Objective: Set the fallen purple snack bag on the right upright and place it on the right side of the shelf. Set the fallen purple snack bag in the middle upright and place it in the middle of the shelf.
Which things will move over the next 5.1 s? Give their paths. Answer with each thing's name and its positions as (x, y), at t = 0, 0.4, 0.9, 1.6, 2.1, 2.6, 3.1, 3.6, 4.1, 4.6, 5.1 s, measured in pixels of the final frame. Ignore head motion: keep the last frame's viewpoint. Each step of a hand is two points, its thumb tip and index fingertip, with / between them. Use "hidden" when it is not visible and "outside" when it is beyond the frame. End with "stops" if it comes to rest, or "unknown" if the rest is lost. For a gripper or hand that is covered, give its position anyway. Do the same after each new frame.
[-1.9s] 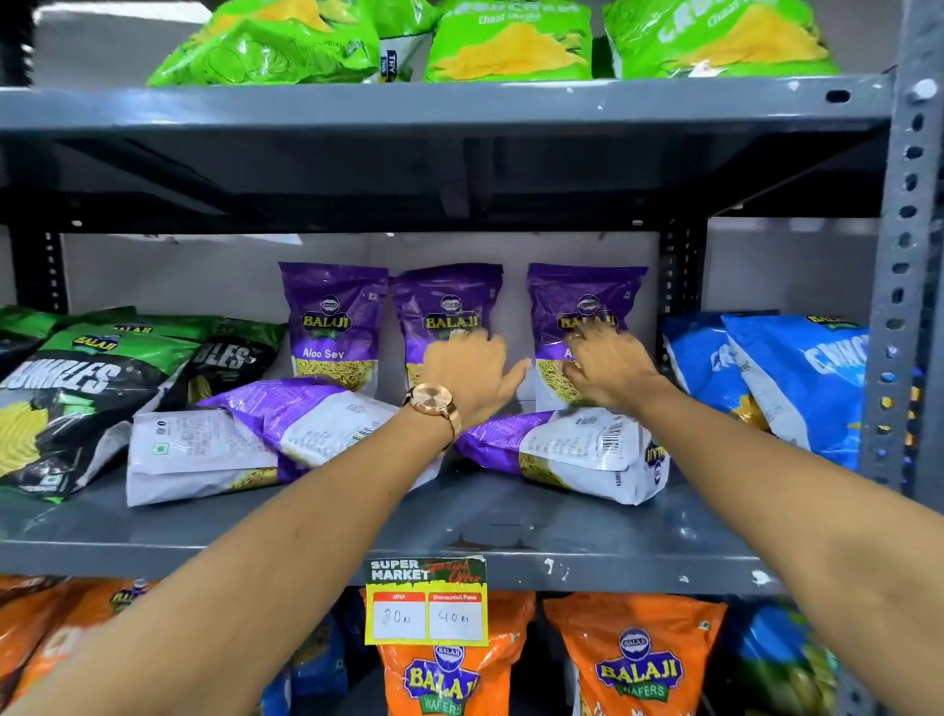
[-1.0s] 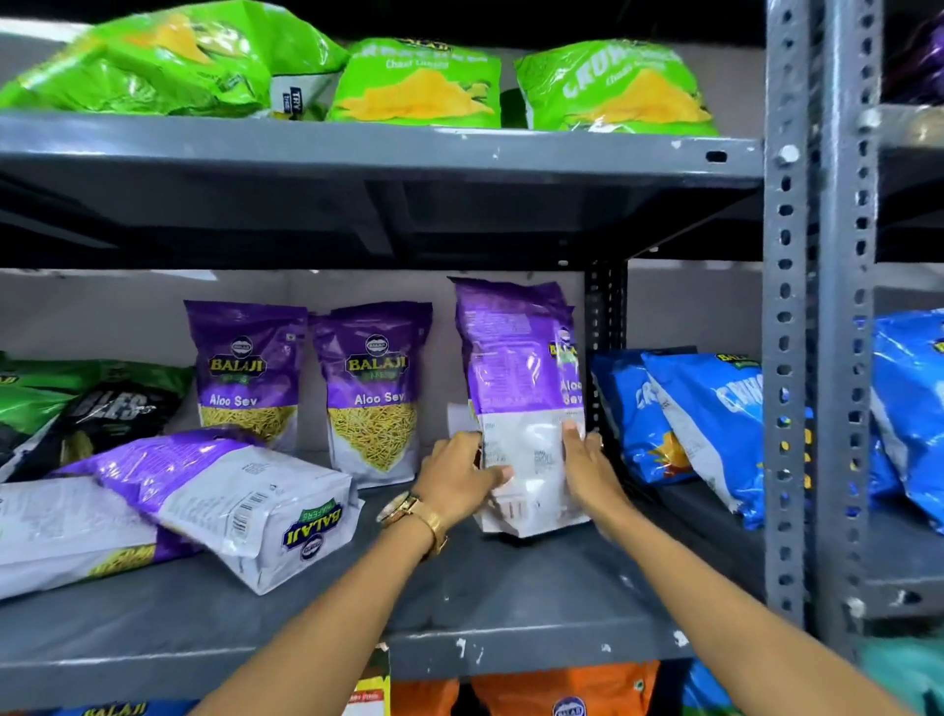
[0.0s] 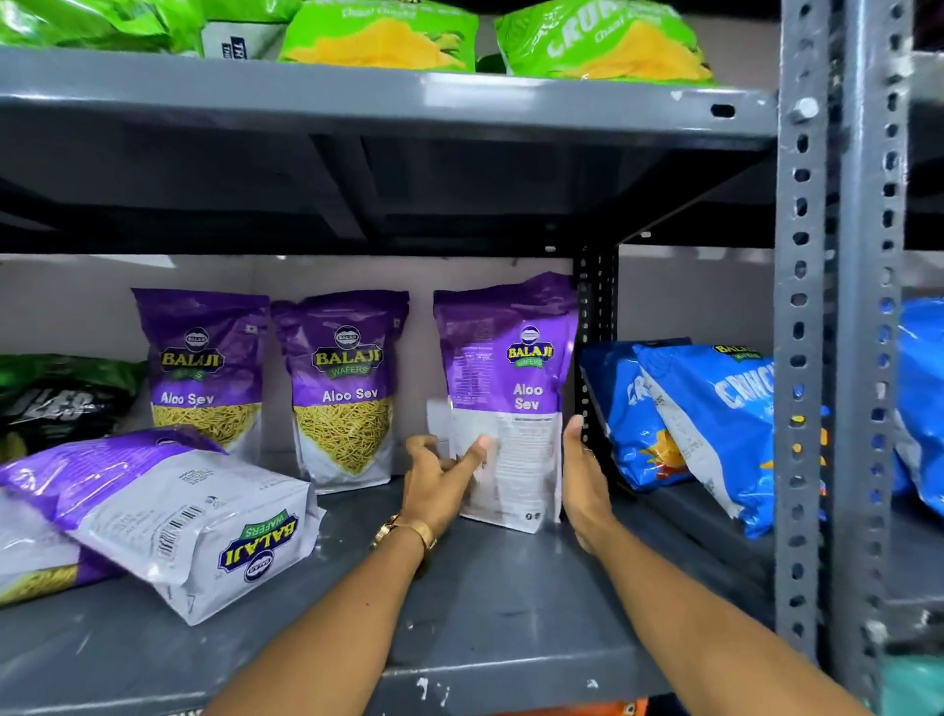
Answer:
purple Aloo Sev snack bag: (506, 402) (513, 412) (507, 401) (525, 402) (544, 405) (553, 408) stops
purple Aloo Sev snack bag: (165, 514) (165, 514) (165, 514) (165, 514) (165, 514) (165, 514) (173, 512) (227, 449) (332, 401) (333, 404) (332, 413)
left hand: (491, 443)/(449, 444) (539, 511)/(519, 463) (463, 487)/(450, 471) (492, 466)/(472, 510) (519, 493)/(481, 513) (398, 510)/(392, 488) (133, 511)/(80, 618) (230, 504)/(222, 500) (281, 486)/(282, 449) (289, 454)/(276, 456) (339, 509)/(306, 434)
right hand: (576, 413)/(543, 437) (593, 428)/(564, 449) (562, 448)/(549, 463) (586, 481)/(586, 482) (630, 505)/(607, 510) (589, 446)/(579, 419) (221, 437)/(262, 454) (290, 422)/(295, 447) (344, 437)/(371, 422) (385, 414)/(383, 436) (393, 410)/(370, 462)

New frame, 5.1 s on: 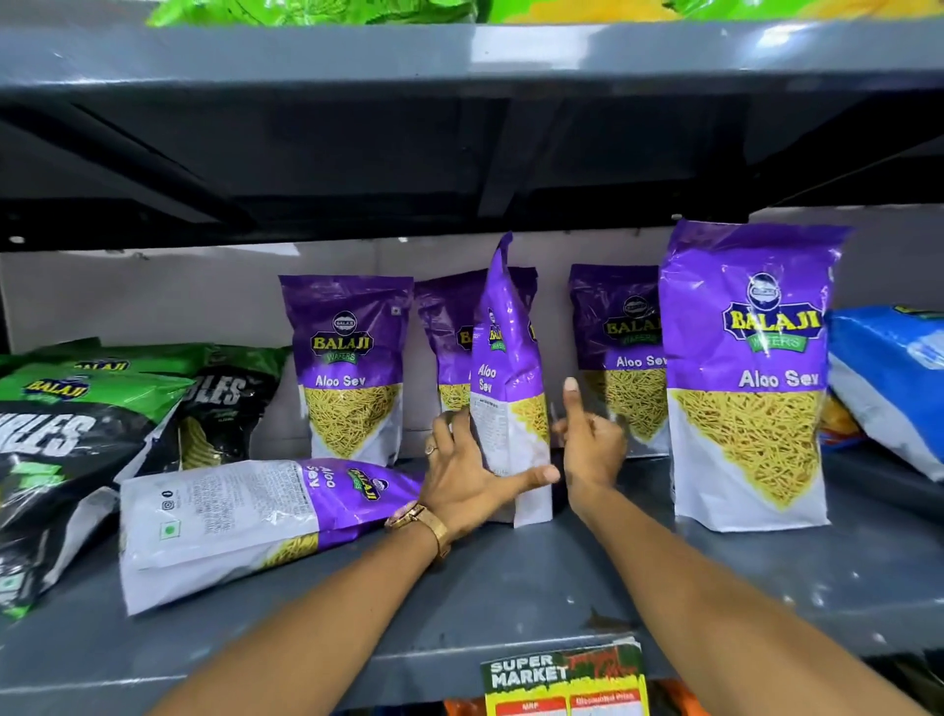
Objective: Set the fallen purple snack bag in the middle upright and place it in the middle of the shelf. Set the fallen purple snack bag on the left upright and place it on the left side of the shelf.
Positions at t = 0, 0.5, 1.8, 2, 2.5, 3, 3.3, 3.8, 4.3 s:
purple Aloo Sev snack bag: (263, 521) (263, 521) (263, 521) (263, 521) (263, 521) (253, 516) (264, 523) (293, 378) (343, 388)
left hand: (554, 476)/(481, 408) (481, 468)/(459, 429) (450, 487)/(448, 480) (445, 484)/(451, 472) (432, 502)/(427, 482) (242, 450)/(213, 457) (234, 456)/(235, 491) (223, 428)/(225, 433) (299, 441)/(294, 419)
right hand: (572, 382)/(548, 434) (563, 426)/(550, 433) (599, 483)/(601, 484) (602, 491)/(597, 486) (602, 482)/(616, 415) (310, 499)/(338, 527) (246, 487)/(323, 528) (281, 438)/(301, 436) (357, 433)/(377, 415)

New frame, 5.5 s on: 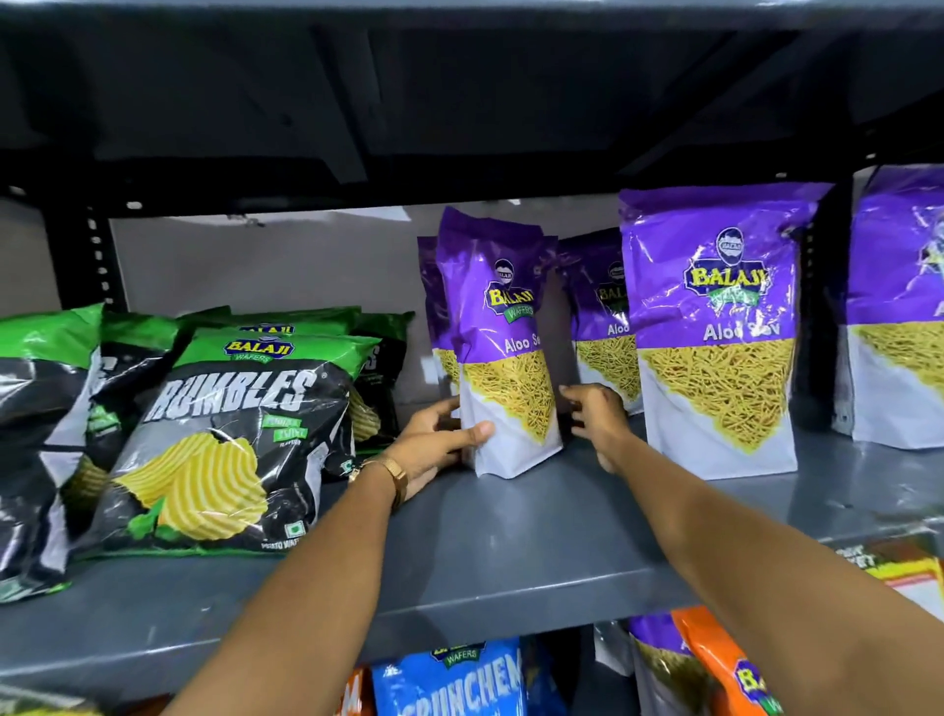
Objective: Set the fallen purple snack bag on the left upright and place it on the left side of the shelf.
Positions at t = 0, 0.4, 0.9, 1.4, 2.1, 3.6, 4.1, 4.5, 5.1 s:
purple Aloo Sev snack bag: (717, 334) (717, 334) (717, 334) (717, 334) (717, 334) (711, 330) (693, 331) stops
left hand: (490, 434)/(487, 406) (449, 427)/(443, 421) (442, 438)/(448, 438) (447, 454)/(437, 439) (437, 454)/(446, 437) (743, 404)/(645, 381) (738, 413)/(660, 412) (728, 418)/(659, 414) (739, 415)/(643, 404)
right hand: (558, 391)/(555, 396) (549, 416)/(544, 409) (558, 421)/(555, 417) (574, 437)/(572, 436) (583, 441)/(583, 440) (766, 392)/(741, 418) (761, 402)/(725, 394) (761, 410)/(732, 390) (769, 407)/(754, 381)

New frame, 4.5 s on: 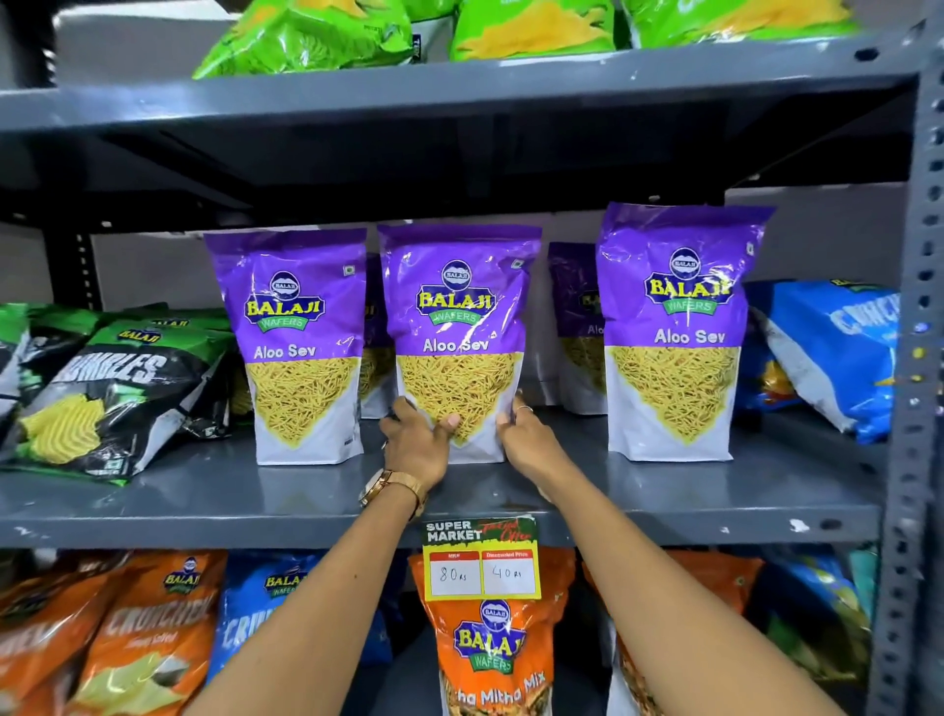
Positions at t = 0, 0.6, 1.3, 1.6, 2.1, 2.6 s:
purple Aloo Sev snack bag: (677, 335) (677, 335) (674, 333) (644, 332) stops
left hand: (453, 417)/(413, 410) (461, 415)/(403, 401) (697, 407)/(625, 382) (651, 408)/(594, 400) (635, 420)/(599, 409) (640, 423)/(601, 418)
right hand: (501, 414)/(511, 397) (508, 411)/(529, 390) (731, 400)/(727, 399) (700, 428)/(677, 397) (711, 436)/(696, 393) (703, 413)/(693, 389)

